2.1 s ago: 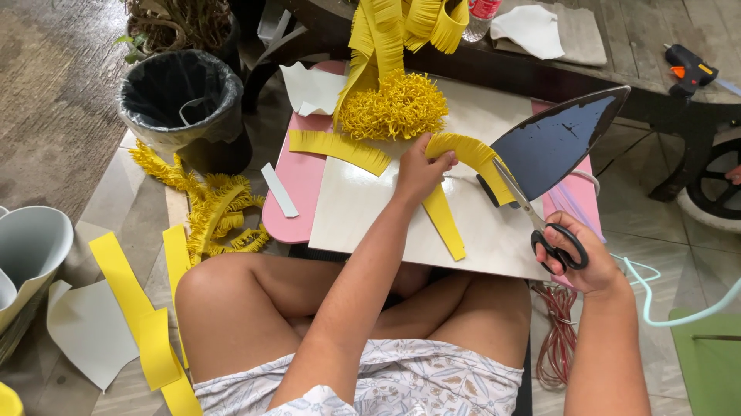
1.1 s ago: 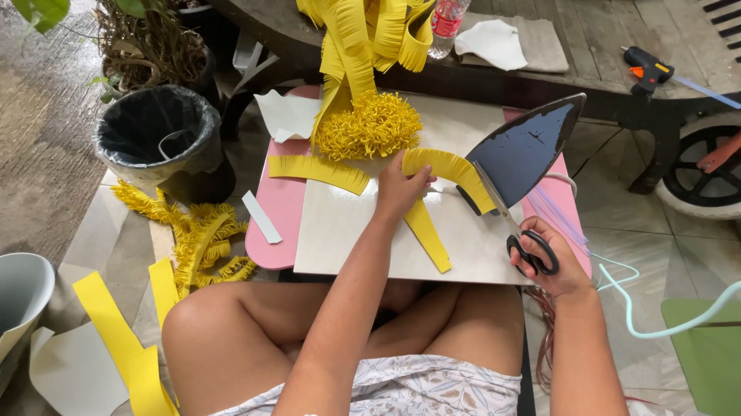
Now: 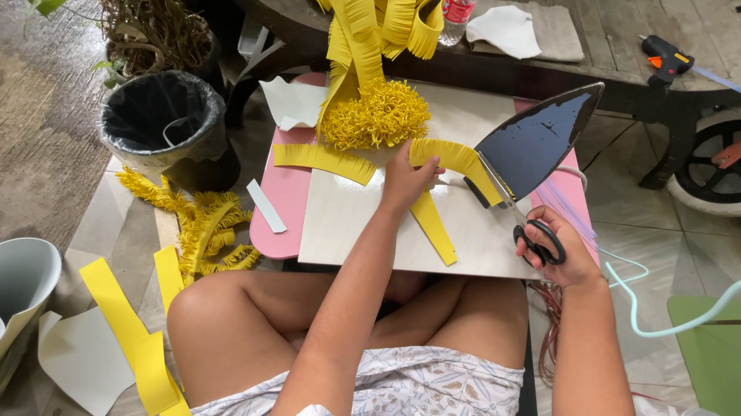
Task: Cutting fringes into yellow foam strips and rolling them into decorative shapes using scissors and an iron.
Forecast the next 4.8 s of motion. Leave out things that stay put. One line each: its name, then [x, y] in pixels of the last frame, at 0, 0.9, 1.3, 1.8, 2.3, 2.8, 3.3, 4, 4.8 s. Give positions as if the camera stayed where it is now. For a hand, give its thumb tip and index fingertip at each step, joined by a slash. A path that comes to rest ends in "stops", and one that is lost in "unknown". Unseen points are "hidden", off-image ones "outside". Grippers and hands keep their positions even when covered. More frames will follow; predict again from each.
black-handled scissors: [520, 216] [506, 225] [508, 223] [511, 220] [515, 214] [516, 216] [518, 218] [518, 210] [518, 235]
left hand: [437, 158]/[430, 152] [438, 157]/[429, 153] [438, 158]/[430, 152] [438, 158]/[430, 151] [437, 159]/[431, 153] [438, 159]/[431, 152] [435, 161]/[428, 151] [442, 157]/[436, 143] [434, 140]/[427, 137]
right hand: [527, 225]/[531, 219] [512, 236]/[523, 240] [515, 234]/[524, 237] [518, 230]/[525, 231] [522, 223]/[528, 225] [525, 222]/[530, 227] [533, 231]/[533, 229] [524, 221]/[526, 222] [514, 250]/[528, 239]

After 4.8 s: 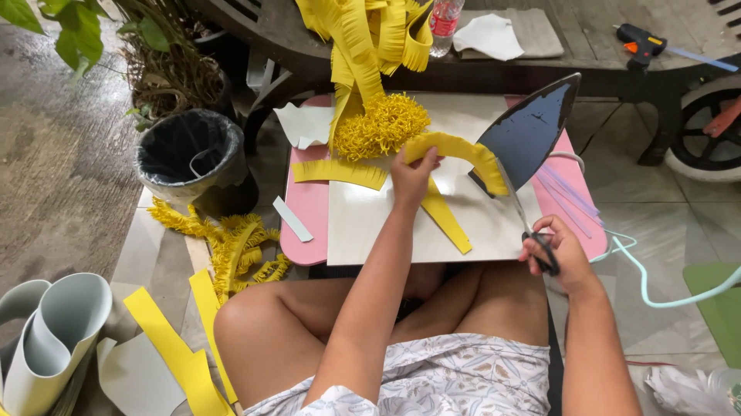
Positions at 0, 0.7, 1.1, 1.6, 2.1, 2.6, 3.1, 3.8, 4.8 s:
black-handled scissors: [527, 226] [478, 218] [476, 222] [471, 229] stops
fringed yellow foam strip: [465, 150] [440, 179] [462, 205] [453, 204] [430, 208] [434, 213] [435, 207] [414, 200] [411, 216]
left hand: [437, 147]/[430, 146] [401, 154]/[414, 172] [430, 177]/[440, 195] [431, 220]/[435, 222] [434, 234]/[430, 249] [439, 237]/[431, 260] [445, 232]/[434, 255] [410, 220]/[412, 237] [425, 229]/[421, 257]
right hand: [525, 241]/[537, 229] [477, 229]/[483, 215] [539, 197]/[462, 202] [449, 214]/[452, 229] [443, 214]/[446, 241] [438, 231]/[449, 250] [441, 227]/[449, 251] [514, 241]/[480, 264] [449, 244]/[439, 243]

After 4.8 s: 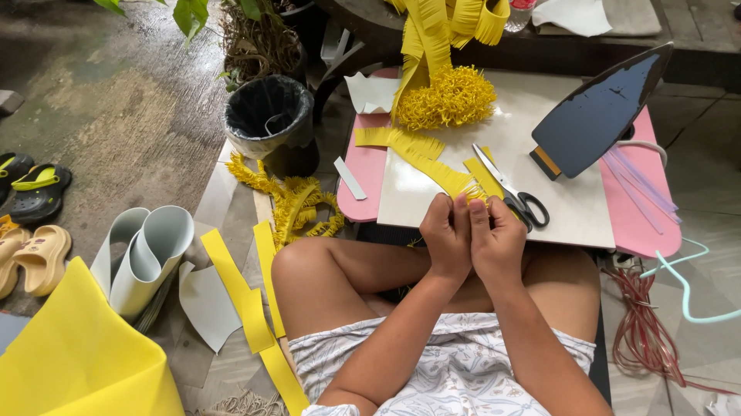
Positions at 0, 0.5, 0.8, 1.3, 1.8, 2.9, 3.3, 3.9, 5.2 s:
fringed yellow foam strip: [452, 181] [452, 185] [447, 181] [442, 177] [445, 176] [468, 186] [454, 186] [486, 206] [452, 213]
left hand: [464, 193]/[458, 222] [470, 195]/[460, 221] [470, 196]/[461, 221] [455, 195]/[452, 219] [452, 198]/[450, 220] [477, 210]/[472, 228] [442, 202]/[451, 214] [457, 199]/[476, 227] [427, 226]/[473, 234]
right hand: [485, 208]/[478, 212] [479, 216]/[476, 232] [478, 215]/[477, 240] [474, 220]/[475, 242] [494, 192]/[467, 189] [550, 205]/[514, 230] [498, 218]/[474, 211] [507, 203]/[496, 228] [533, 246]/[491, 263]

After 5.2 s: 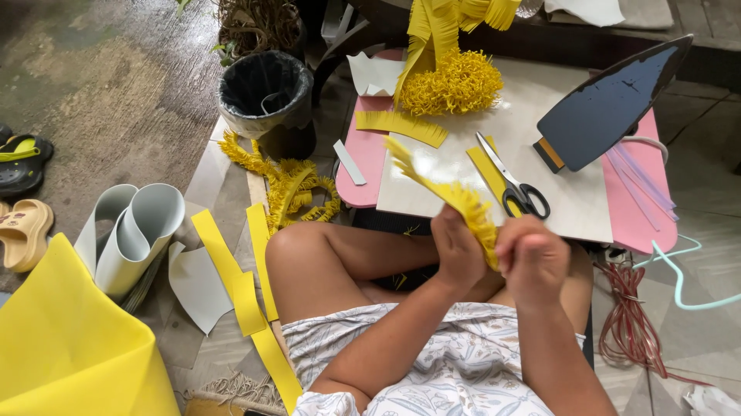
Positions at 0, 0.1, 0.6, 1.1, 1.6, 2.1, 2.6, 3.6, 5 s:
fringed yellow foam strip: [461, 201] [441, 193] [450, 196] [481, 203] [483, 205] [509, 194] [490, 244] [430, 189] [433, 201]
left hand: [434, 214]/[480, 224] [419, 190]/[455, 191] [438, 212]/[471, 199] [471, 217]/[494, 244] [457, 197]/[481, 222] [518, 228]/[502, 213] [515, 243]/[505, 231] [443, 197]/[447, 196] [446, 200]/[449, 193]
right hand: [545, 238]/[498, 254] [607, 218]/[543, 236] [495, 213]/[492, 237] [532, 200]/[497, 197] [499, 203]/[499, 222] [542, 189]/[524, 216] [511, 201]/[511, 233] [463, 227]/[474, 205] [490, 220]/[497, 210]

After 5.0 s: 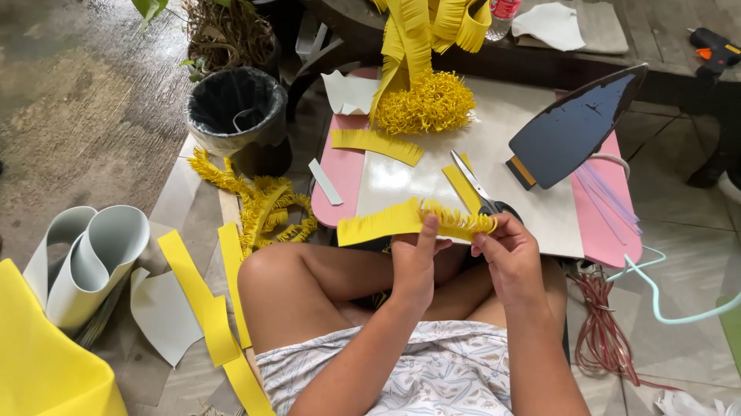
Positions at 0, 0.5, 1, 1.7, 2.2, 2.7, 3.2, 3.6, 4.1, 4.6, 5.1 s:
fringed yellow foam strip: [419, 217] [423, 215] [441, 217] [429, 217] [436, 218] [426, 226] [448, 209] [452, 222] [448, 232] [454, 237] [467, 206]
left hand: [433, 217]/[435, 209] [459, 223]/[451, 214] [470, 229]/[466, 235] [465, 230]/[458, 224] [482, 246]/[476, 233] [477, 244]/[469, 240] [465, 233]/[459, 236] [476, 246]/[470, 247] [474, 250]/[466, 240] [483, 253]/[476, 253] [461, 229]/[464, 231]
right hand: [476, 235]/[482, 225] [476, 234]/[481, 226] [472, 233]/[481, 216] [507, 224]/[487, 209] [484, 239]/[490, 228] [490, 243]/[493, 232] [509, 244]/[491, 206] [475, 236]/[482, 227] [473, 249]/[481, 237] [474, 245]/[475, 244] [484, 249]/[479, 242]

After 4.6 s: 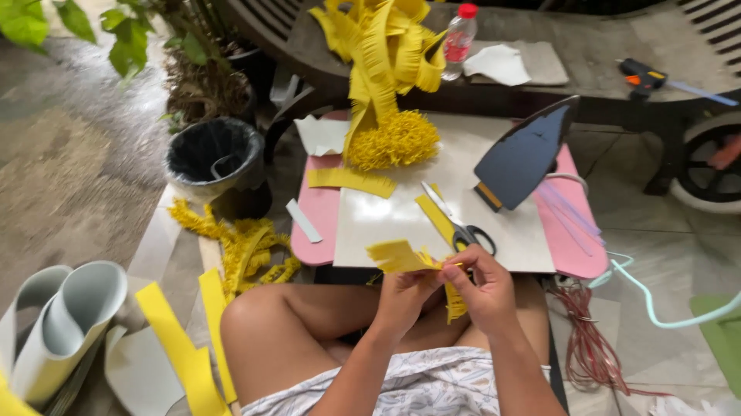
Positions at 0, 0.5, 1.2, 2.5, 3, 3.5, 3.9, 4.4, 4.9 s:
black-handled scissors: [456, 223] [456, 223] [456, 223] [469, 231] [512, 258] [545, 261] [535, 245] [537, 233] [526, 233]
fringed yellow foam strip: [425, 262] [434, 231] [413, 237] [446, 208] [449, 190] [488, 196] stops
left hand: [454, 275]/[447, 275] [431, 253]/[434, 255] [409, 247]/[412, 244] [431, 209]/[434, 209] [434, 192]/[437, 191] [473, 199]/[476, 199] stops
right hand: [444, 268]/[446, 267] [453, 271]/[448, 264] [454, 263]/[464, 241] [470, 246]/[475, 224] [530, 288]/[523, 264] [554, 314]/[550, 269] [547, 277]/[541, 244] [560, 257]/[546, 232] [553, 254]/[537, 233]

